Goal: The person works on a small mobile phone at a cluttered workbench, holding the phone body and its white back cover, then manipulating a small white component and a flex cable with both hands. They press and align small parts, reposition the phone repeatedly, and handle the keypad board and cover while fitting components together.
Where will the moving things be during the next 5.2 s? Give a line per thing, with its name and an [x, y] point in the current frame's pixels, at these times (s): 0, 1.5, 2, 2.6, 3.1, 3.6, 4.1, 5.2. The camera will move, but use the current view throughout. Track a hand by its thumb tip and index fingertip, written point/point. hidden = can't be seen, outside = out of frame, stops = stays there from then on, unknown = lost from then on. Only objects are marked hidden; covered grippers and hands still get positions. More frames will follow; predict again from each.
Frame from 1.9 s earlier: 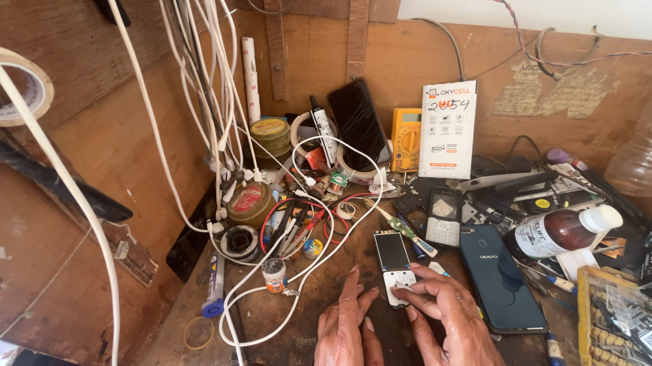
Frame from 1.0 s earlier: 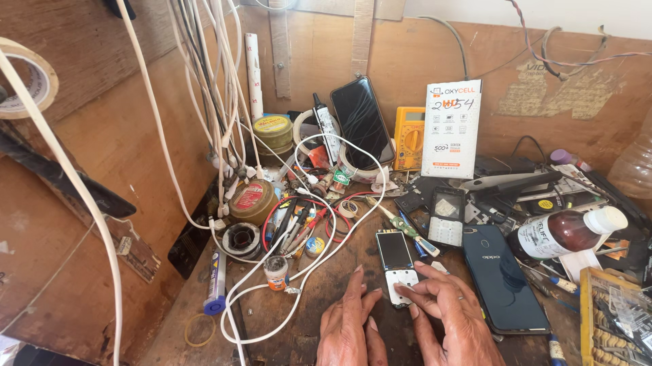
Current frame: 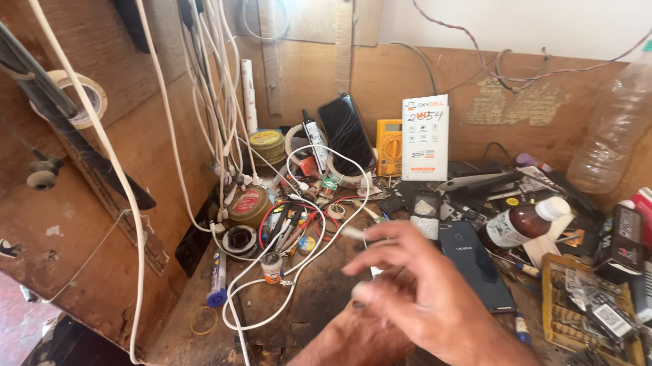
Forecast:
small phone circuit board with screen and white keypad: [376, 268] [380, 268] [376, 256] [369, 241] [376, 255] [377, 263] stops
flat metal tool with blue and white label: [362, 236] [431, 282] [431, 282] hidden hidden hidden hidden hidden
left hand: [399, 317]/[413, 300] [353, 265]/[401, 255] [366, 270]/[385, 235] [373, 258]/[352, 203] [370, 230]/[369, 224] [375, 236]/[379, 232] stops
right hand: [368, 294]/[368, 249] [448, 237]/[471, 220] [445, 251]/[467, 235] [402, 243]/[422, 231] [396, 234]/[414, 212] [394, 239]/[410, 216] stops

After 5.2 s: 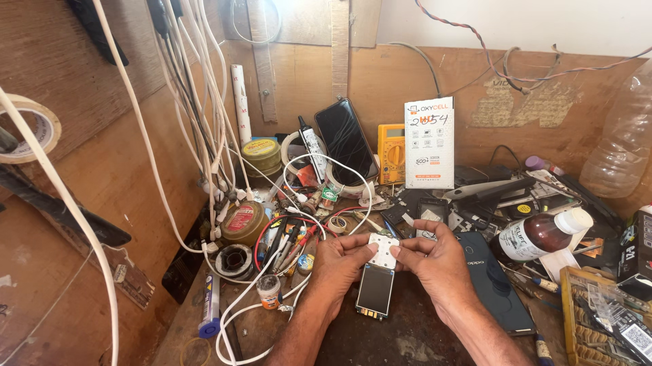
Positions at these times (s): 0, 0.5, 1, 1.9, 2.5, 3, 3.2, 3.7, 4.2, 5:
right hand: [395, 251]/[413, 225] [396, 250]/[415, 224] [395, 250]/[415, 223] [397, 255]/[397, 261] stops

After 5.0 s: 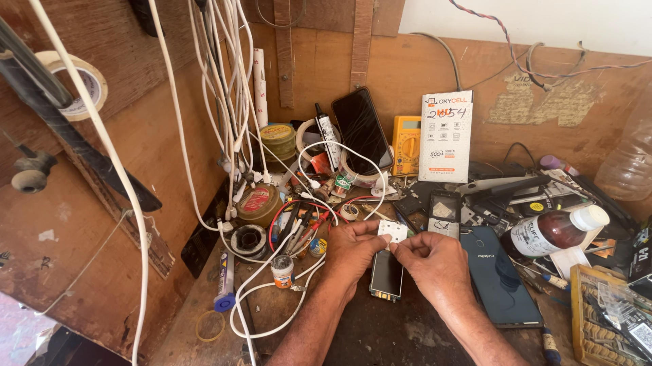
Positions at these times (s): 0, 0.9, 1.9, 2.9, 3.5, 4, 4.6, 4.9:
left hand: [388, 239]/[382, 225] [388, 238]/[385, 223] [385, 241]/[384, 224] [385, 242]/[382, 223] [389, 244]/[391, 226] [389, 243]/[391, 224] [387, 243]/[390, 226] [355, 204]/[374, 218]
right hand: [395, 248]/[404, 256] [394, 250]/[418, 241] [394, 247]/[403, 251] [405, 242]/[403, 242] [408, 238]/[408, 242] [407, 237]/[405, 242] [398, 246]/[401, 244] [406, 236]/[402, 242]

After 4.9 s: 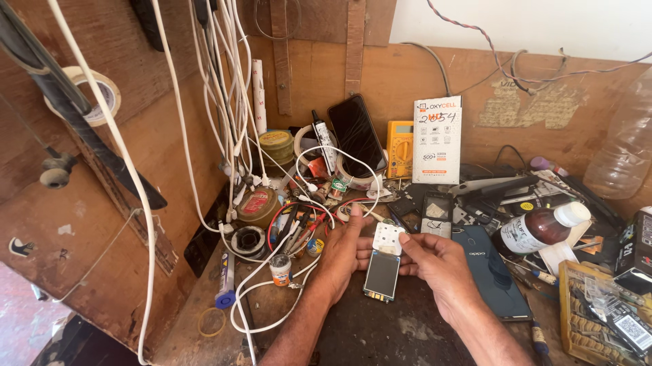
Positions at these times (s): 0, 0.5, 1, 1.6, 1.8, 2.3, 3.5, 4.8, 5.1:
small phone circuit board with screen and white keypad: [384, 261] [390, 256] [389, 243] [383, 266] [382, 266] [395, 247] [394, 252] stops
left hand: [352, 208]/[371, 222] [377, 227]/[387, 230] [371, 240]/[374, 231] [371, 236]/[371, 227] [374, 233]/[372, 226] [390, 264]/[390, 264] [387, 271]/[392, 270] stops
right hand: [402, 238]/[399, 244] [415, 235]/[410, 238] [428, 248]/[420, 252] [413, 260]/[403, 271] [407, 269]/[399, 272] [417, 258]/[408, 259] [415, 265]/[406, 269] [401, 262]/[399, 268] [404, 261]/[399, 266]

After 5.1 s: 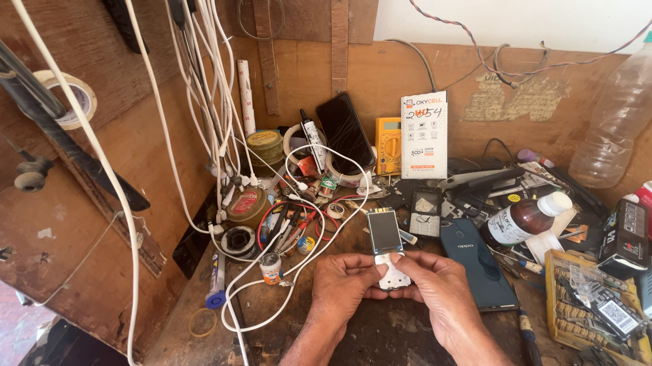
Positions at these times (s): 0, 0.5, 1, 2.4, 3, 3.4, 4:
small phone circuit board with screen and white keypad: [388, 248] [383, 245] [383, 245] [387, 238] [385, 233] [389, 235] [391, 238]
left hand: [382, 267]/[383, 265] [379, 264]/[380, 262] [379, 265]/[380, 262] [385, 268]/[381, 261] [380, 246]/[377, 244] [383, 248]/[380, 246] [383, 247]/[382, 248]
right hand: [396, 256]/[392, 261] [413, 254]/[397, 259] [404, 265]/[394, 261] [404, 259]/[396, 256] [397, 248]/[392, 247] [396, 246]/[393, 247] [402, 245]/[394, 247]

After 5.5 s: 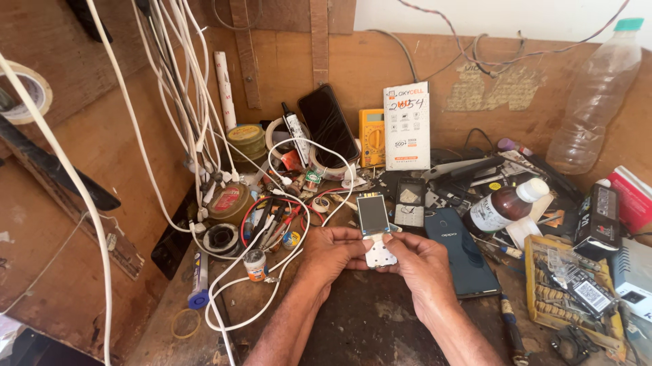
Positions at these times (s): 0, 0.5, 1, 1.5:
small phone circuit board with screen and white keypad: [376, 230] [378, 231] [384, 242] [398, 245]
left hand: [369, 242]/[365, 239] [369, 242]/[368, 239] [374, 229]/[370, 232] [387, 234]/[379, 236]
right hand: [387, 238]/[379, 240] [395, 242]/[385, 240] [408, 252]/[393, 250] [427, 239]/[401, 242]

